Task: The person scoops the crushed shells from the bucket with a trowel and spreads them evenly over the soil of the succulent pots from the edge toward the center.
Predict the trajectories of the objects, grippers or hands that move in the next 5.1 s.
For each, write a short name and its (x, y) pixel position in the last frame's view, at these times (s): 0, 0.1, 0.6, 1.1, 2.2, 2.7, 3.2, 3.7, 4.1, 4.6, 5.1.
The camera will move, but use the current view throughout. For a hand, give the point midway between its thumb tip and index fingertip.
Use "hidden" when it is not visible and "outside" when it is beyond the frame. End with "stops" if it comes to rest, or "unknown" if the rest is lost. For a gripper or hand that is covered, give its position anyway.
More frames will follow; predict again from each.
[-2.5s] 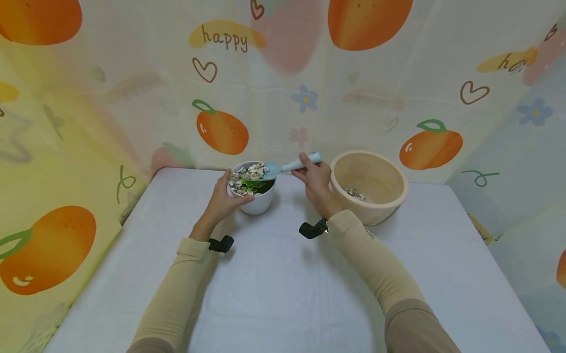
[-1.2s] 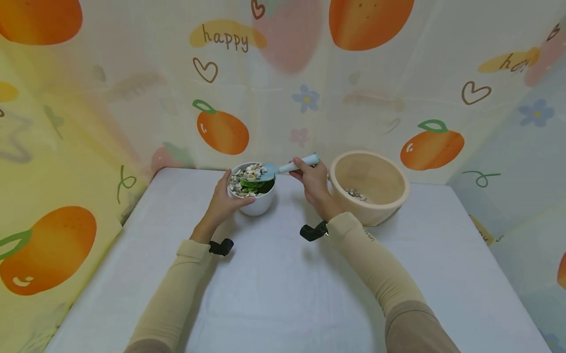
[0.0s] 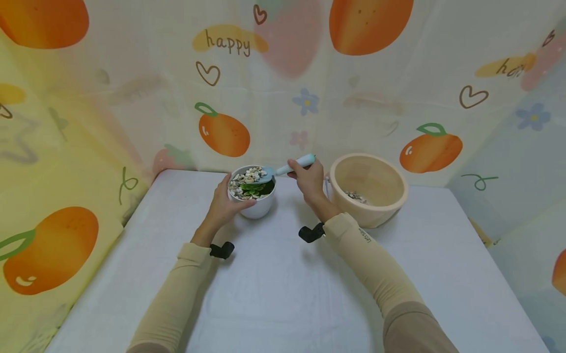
light blue trowel: (279, 172) (278, 172) (279, 172) (279, 172) (275, 171) (275, 170) (274, 170) (271, 170) stops
right hand: (286, 162) (286, 161) (287, 162) (287, 163) (282, 163) (281, 162) (279, 160) (275, 162) (276, 163) (271, 165) (270, 166)

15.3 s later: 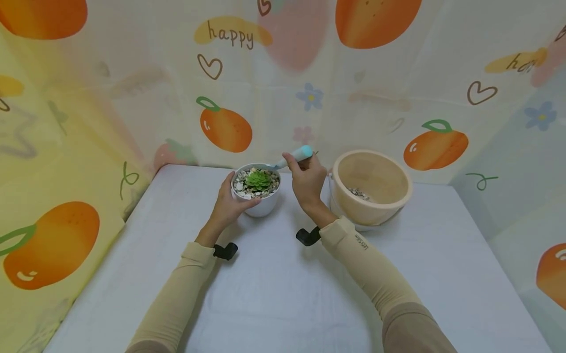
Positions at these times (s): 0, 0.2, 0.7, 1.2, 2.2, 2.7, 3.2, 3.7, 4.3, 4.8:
light blue trowel: (282, 164) (284, 163) (287, 164) (290, 163) (305, 168) (314, 167) (330, 165) (350, 161) (378, 158) (387, 159)
right hand: (283, 156) (284, 155) (288, 155) (293, 156) (312, 159) (324, 157) (342, 154) (365, 148) (393, 146) (400, 147)

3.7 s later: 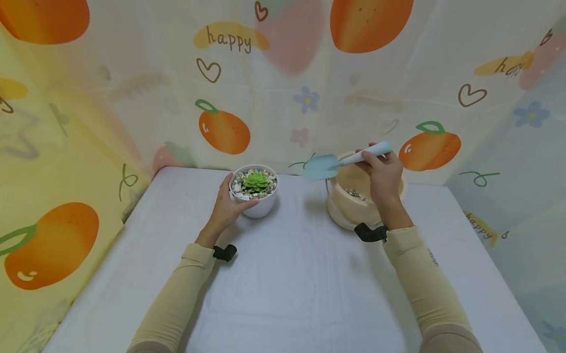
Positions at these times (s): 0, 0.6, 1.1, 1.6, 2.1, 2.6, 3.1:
light blue trowel: (346, 161) (373, 158) (382, 159) (374, 168) (364, 178) (364, 181) (369, 182)
right hand: (360, 148) (387, 146) (394, 147) (379, 155) (362, 168) (367, 170) (379, 166)

